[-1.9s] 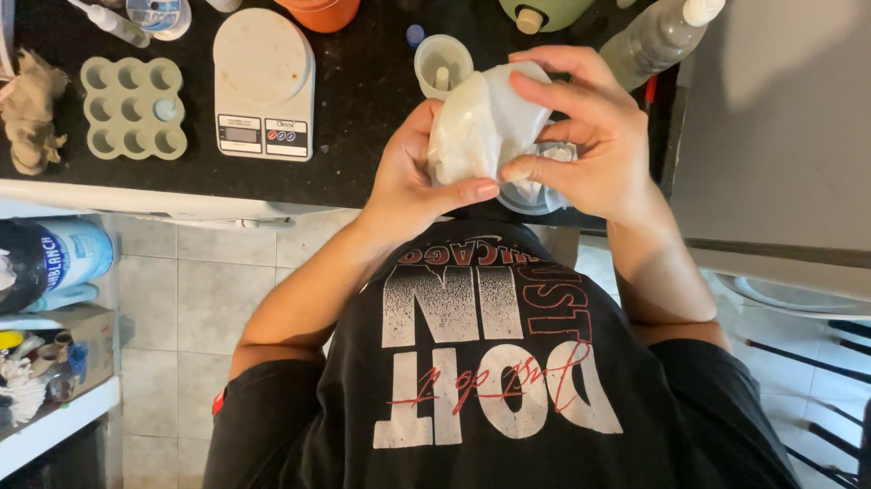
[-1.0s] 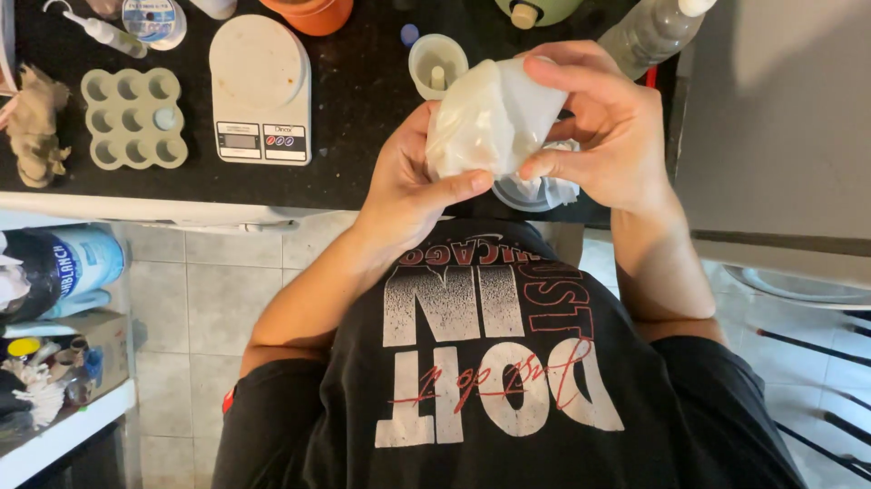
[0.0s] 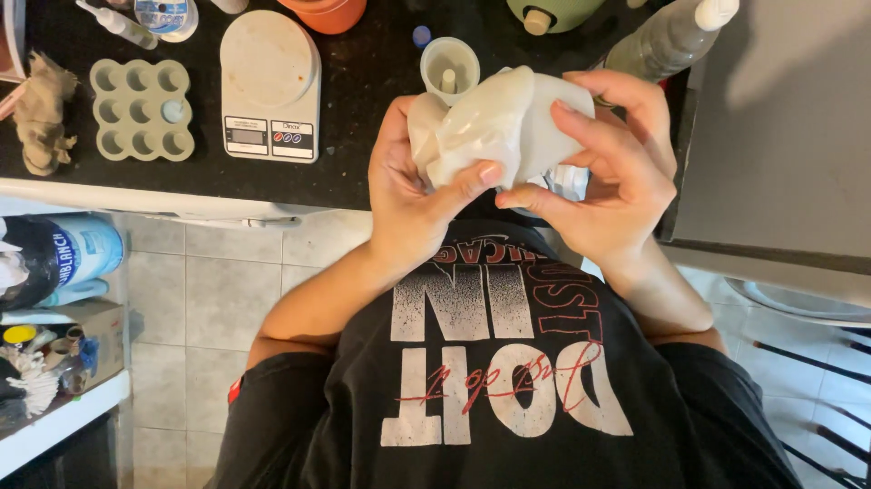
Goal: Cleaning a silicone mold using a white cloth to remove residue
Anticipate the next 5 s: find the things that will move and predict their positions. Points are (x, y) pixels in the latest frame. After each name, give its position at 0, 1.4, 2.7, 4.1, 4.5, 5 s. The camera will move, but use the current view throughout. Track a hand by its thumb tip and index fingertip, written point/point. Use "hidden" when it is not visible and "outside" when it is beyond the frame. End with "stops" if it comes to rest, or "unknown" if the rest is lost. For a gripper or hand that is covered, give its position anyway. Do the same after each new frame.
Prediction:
white flexible silicone mold: (499, 128) (521, 126) (479, 113) (506, 84) (523, 91) (515, 91)
left hand: (491, 170)/(444, 132) (497, 201)/(465, 125) (464, 148)/(482, 120) (441, 134)/(485, 132) (453, 129)/(461, 161) (443, 131)/(491, 114)
right hand: (498, 189)/(561, 108) (558, 188)/(592, 69) (490, 217)/(499, 119) (524, 205)/(508, 131) (496, 225)/(486, 153) (529, 209)/(510, 136)

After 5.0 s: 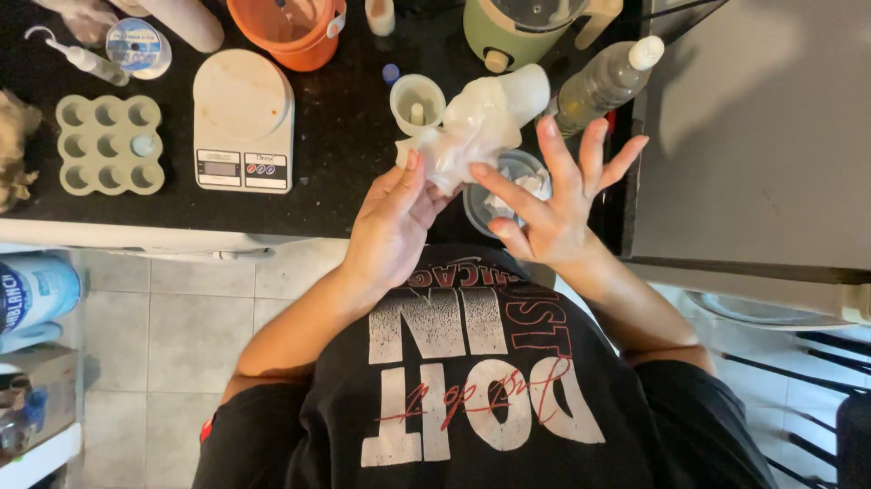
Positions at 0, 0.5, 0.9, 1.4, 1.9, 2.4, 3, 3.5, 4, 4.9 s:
white flexible silicone mold: (476, 126) (440, 182) (419, 229) (392, 231) (433, 200) (445, 188) (403, 167) (419, 156) (404, 158) (433, 225)
left hand: (412, 162)/(455, 146) (390, 203)/(408, 167) (417, 152)/(436, 175) (395, 148)/(410, 177) (414, 142)/(438, 150) (414, 236)/(432, 155) (394, 127)/(377, 151) (393, 145)/(404, 142) (405, 161)/(390, 174) (394, 239)/(420, 224)
right hand: (495, 233)/(474, 166) (567, 287)/(561, 223) (475, 336)/(424, 259) (426, 334)/(385, 242) (469, 182)/(423, 157) (443, 178)/(481, 154) (415, 173)/(432, 165) (442, 133)/(447, 140) (428, 146)/(436, 152) (424, 211)/(430, 196)

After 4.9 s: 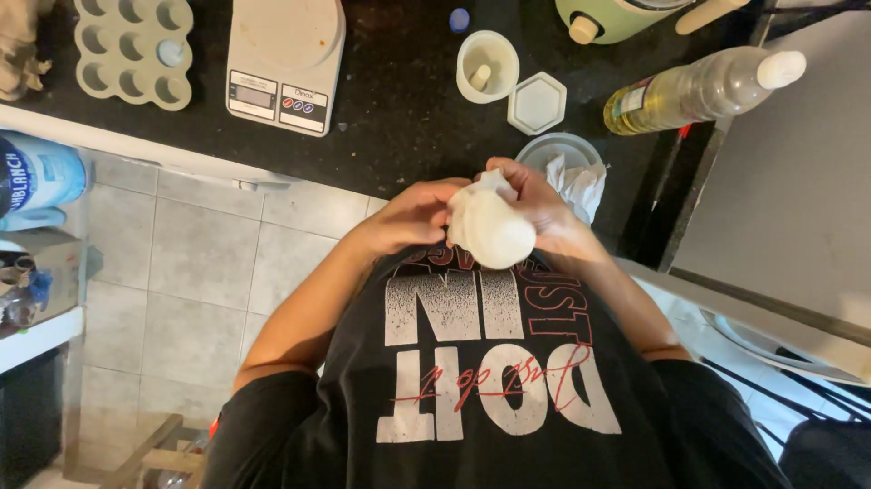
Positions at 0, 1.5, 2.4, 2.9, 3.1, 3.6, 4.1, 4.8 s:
white flexible silicone mold: (489, 223) (464, 184) (453, 202) (456, 178) (439, 170) (469, 152) (505, 177) (521, 149)
left hand: (449, 237)/(476, 222) (466, 203)/(434, 196) (431, 208)/(451, 170) (451, 181)/(430, 164) (425, 163)/(416, 150) (460, 185)/(448, 151) (454, 209)/(462, 188) (472, 183)/(471, 152)
right hand: (479, 202)/(487, 185) (467, 163)/(486, 176) (474, 186)/(487, 201) (482, 170)/(490, 187) (467, 179)/(476, 200) (491, 166)/(500, 196) (528, 156)/(558, 178) (570, 147)/(600, 161)

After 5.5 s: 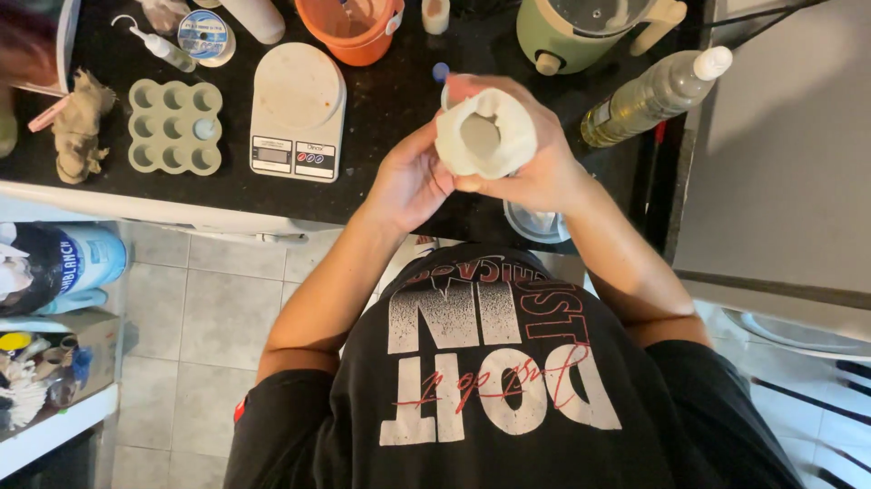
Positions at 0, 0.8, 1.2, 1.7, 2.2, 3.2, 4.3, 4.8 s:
white flexible silicone mold: (485, 134) (462, 136) (411, 189) (411, 148) (456, 106) (457, 114) stops
round white cup mold with center peg: (467, 97) (467, 97) (467, 97) (464, 96) (493, 59) stops
small blue bottle cap: (441, 72) (441, 72) (441, 72) (441, 72) (441, 72) (460, 135) (705, 68) (735, 47)
clear plastic bottle of yellow oil: (652, 98) (652, 98) (652, 98) (652, 98) (652, 98) (652, 98) (681, 82) (664, 79)
left hand: (441, 121)/(466, 112) (412, 88)/(447, 101) (437, 188)/(410, 165) (433, 160)/(413, 129) (477, 122)/(463, 87) (469, 138)/(466, 107) (689, 108)/(699, 48) (599, 159)/(605, 97)
right hand: (456, 184)/(464, 91) (447, 168)/(480, 120) (435, 231)/(434, 173) (456, 124)/(466, 70) (487, 101)/(509, 20) (510, 152)/(520, 125) (719, 79)/(749, 67) (698, 78)/(746, 47)

